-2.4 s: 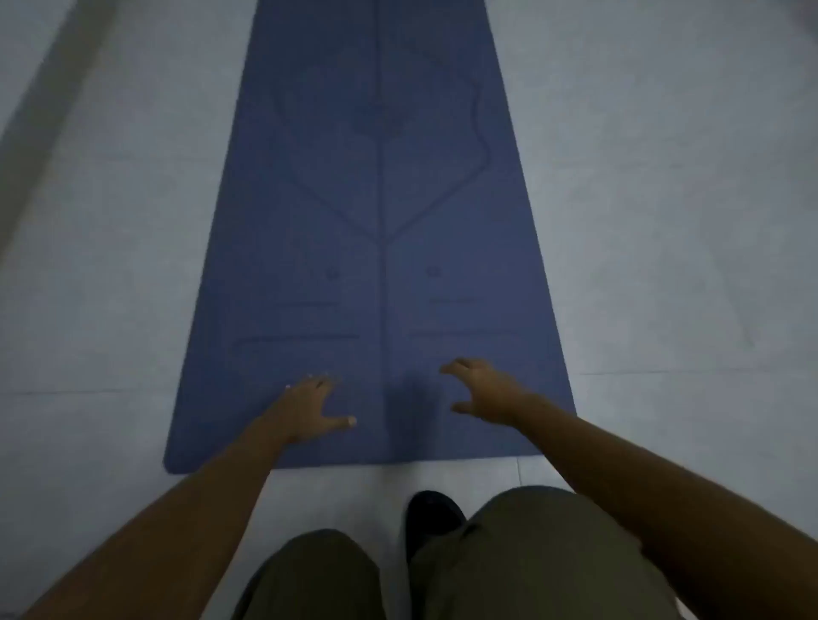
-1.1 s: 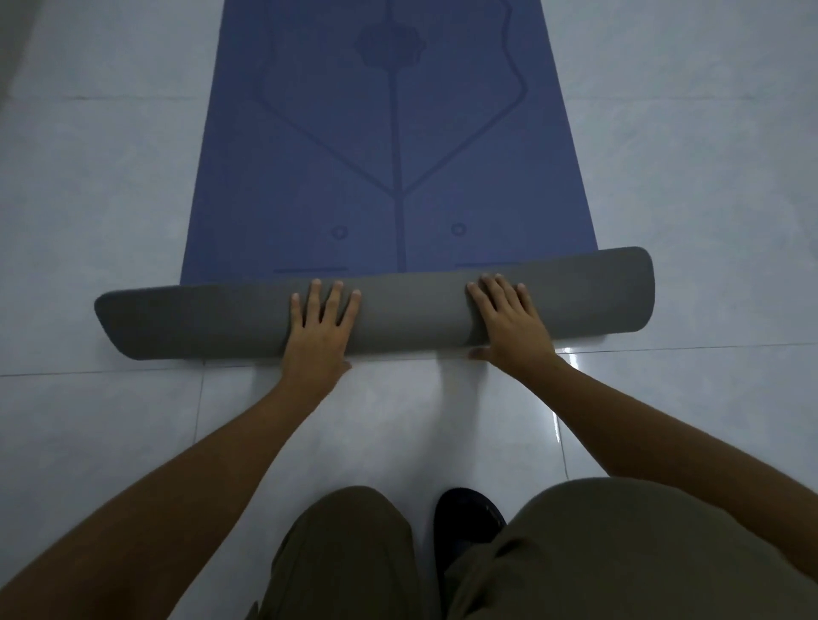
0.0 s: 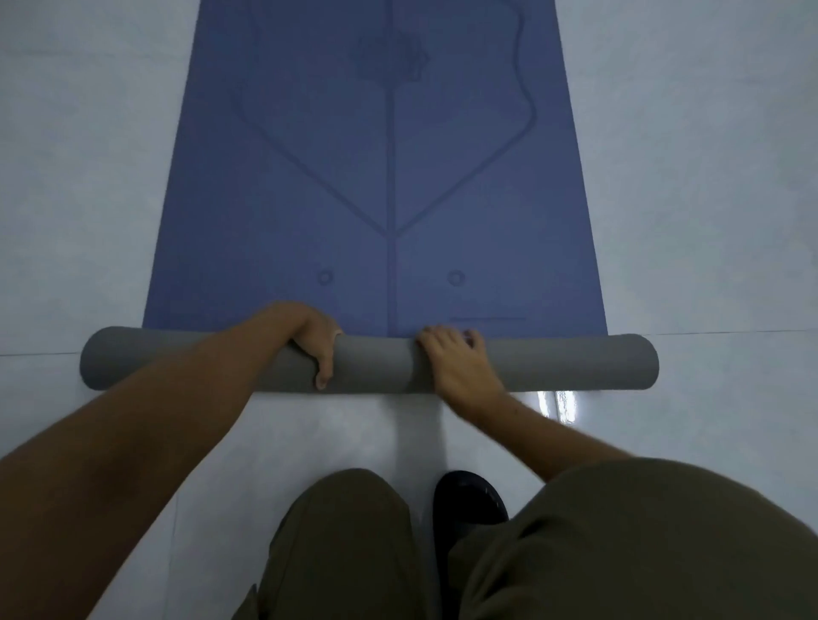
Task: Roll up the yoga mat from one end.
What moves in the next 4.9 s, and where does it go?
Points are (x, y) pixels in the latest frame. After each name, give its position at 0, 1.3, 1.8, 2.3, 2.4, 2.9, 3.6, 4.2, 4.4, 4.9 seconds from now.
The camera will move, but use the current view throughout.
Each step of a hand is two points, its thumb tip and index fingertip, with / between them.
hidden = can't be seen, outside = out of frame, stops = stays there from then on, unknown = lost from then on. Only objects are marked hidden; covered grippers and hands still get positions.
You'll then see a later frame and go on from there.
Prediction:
blue and gray yoga mat: (387, 236) (385, 209) (380, 225) (383, 190) (383, 191) (386, 208) (389, 225) (387, 231) (382, 218) (385, 186)
left hand: (321, 394)/(336, 369) (362, 352)/(369, 297) (366, 356)/(370, 305) (363, 325)/(361, 239) (354, 318)/(363, 236) (354, 326)/(368, 280) (367, 323)/(362, 250) (366, 328)/(386, 270) (366, 314)/(379, 269) (341, 312)/(367, 222)
right hand: (433, 357)/(424, 340) (437, 337)/(415, 298) (401, 372)/(407, 316) (394, 245)/(406, 228) (397, 286)/(406, 233) (427, 326)/(408, 279) (390, 327)/(409, 264) (403, 317)/(424, 263) (404, 359)/(421, 277) (422, 296)/(416, 220)

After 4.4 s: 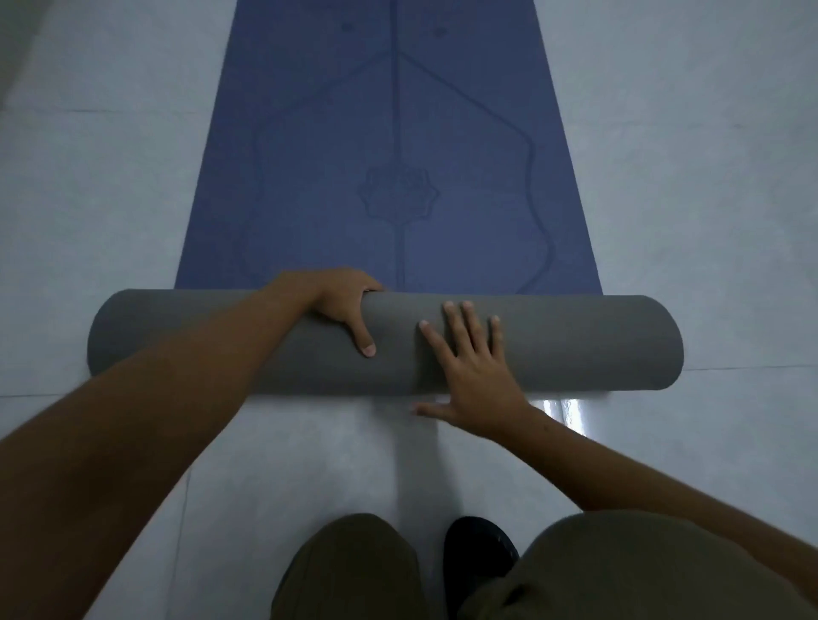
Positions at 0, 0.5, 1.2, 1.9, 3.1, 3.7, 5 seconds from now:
blue and gray yoga mat: (392, 262) (394, 232) (404, 304) (409, 270) (384, 299) (391, 256) (392, 288)
left hand: (376, 356)/(388, 310) (351, 353)/(377, 265) (357, 416)/(387, 366) (404, 399)/(396, 294) (358, 376)/(381, 318) (358, 362)/(357, 254) (368, 276)/(353, 230)
right hand: (414, 401)/(430, 318) (431, 337)/(424, 262) (457, 411)/(448, 370) (434, 297)/(445, 284) (438, 367)/(425, 284) (417, 305)/(430, 241) (458, 388)/(445, 282)

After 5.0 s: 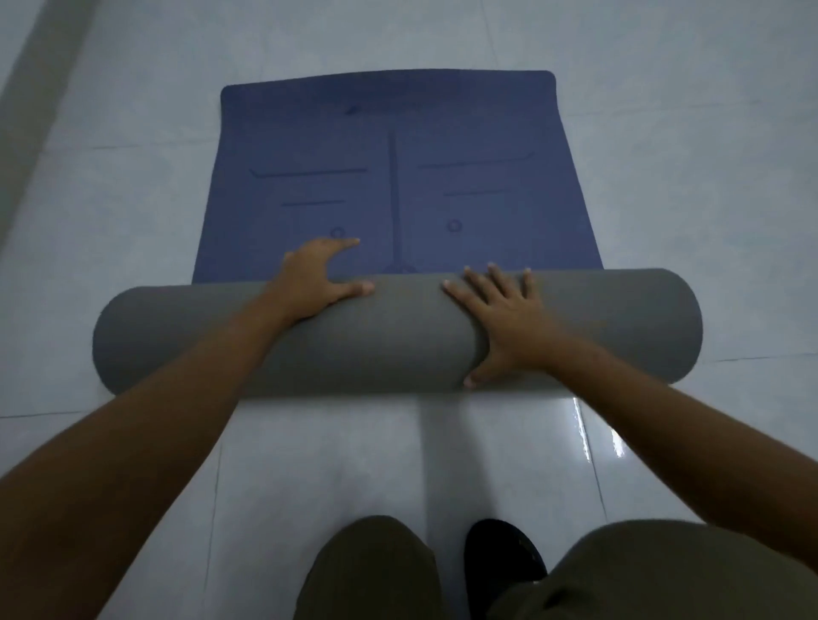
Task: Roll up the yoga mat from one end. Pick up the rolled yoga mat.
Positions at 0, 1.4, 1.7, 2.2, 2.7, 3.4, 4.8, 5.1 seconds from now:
blue and gray yoga mat: (397, 294) (384, 352) (381, 304) (381, 282) (376, 362) (374, 301) (360, 329) (372, 333)
left hand: (373, 285)/(358, 240) (377, 387)/(385, 319) (374, 270)/(350, 260) (361, 357)/(376, 267) (359, 405)/(387, 322) (383, 346)/(380, 245) (434, 306)/(416, 269) (436, 315)/(416, 278)
right hand: (468, 390)/(450, 285) (472, 384)/(470, 331) (466, 414)/(448, 303) (463, 351)/(446, 263) (468, 393)/(444, 316) (467, 334)/(457, 239) (628, 290)/(702, 280) (641, 334)/(639, 334)

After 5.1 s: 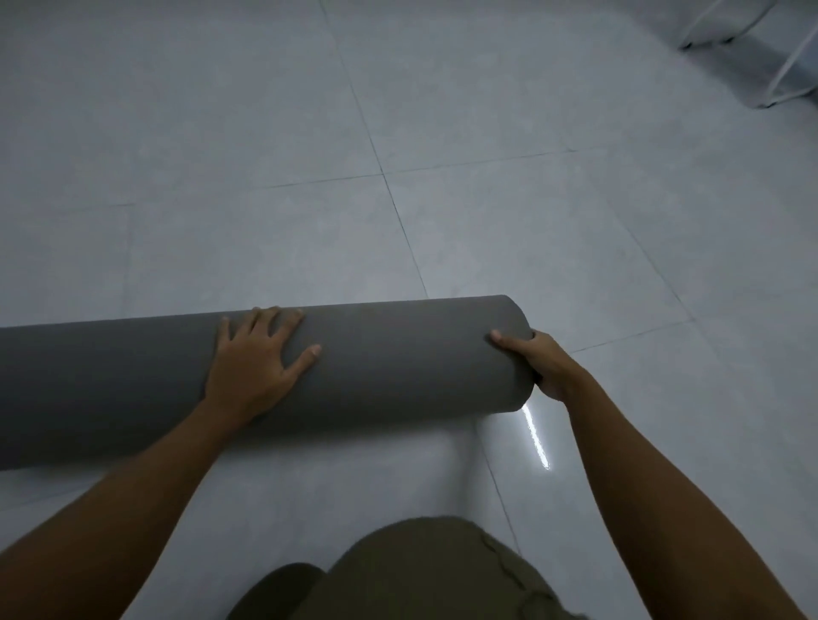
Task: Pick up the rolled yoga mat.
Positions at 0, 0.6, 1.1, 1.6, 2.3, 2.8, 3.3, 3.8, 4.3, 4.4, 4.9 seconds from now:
blue and gray yoga mat: (256, 375) (253, 304) hidden hidden hidden hidden hidden hidden hidden hidden hidden
left hand: (314, 348)/(297, 318) (302, 218)/(224, 286) unknown
right hand: (489, 336)/(496, 338) (460, 262)/(486, 243) unknown

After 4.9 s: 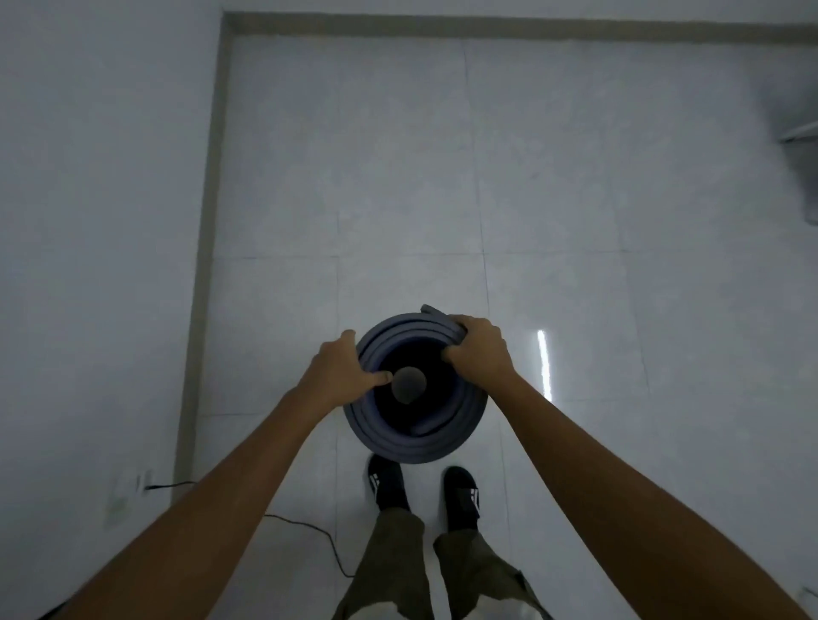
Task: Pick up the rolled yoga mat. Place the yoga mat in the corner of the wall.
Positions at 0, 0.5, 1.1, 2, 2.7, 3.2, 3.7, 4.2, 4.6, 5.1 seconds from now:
blue and gray yoga mat: (414, 386) (379, 138) outside outside outside outside outside outside outside outside
left hand: (396, 378)/(358, 346) (350, 36)/(353, 41) outside outside outside outside outside outside outside outside
right hand: (449, 353)/(439, 328) (389, 53)/outside outside outside outside outside outside outside outside outside

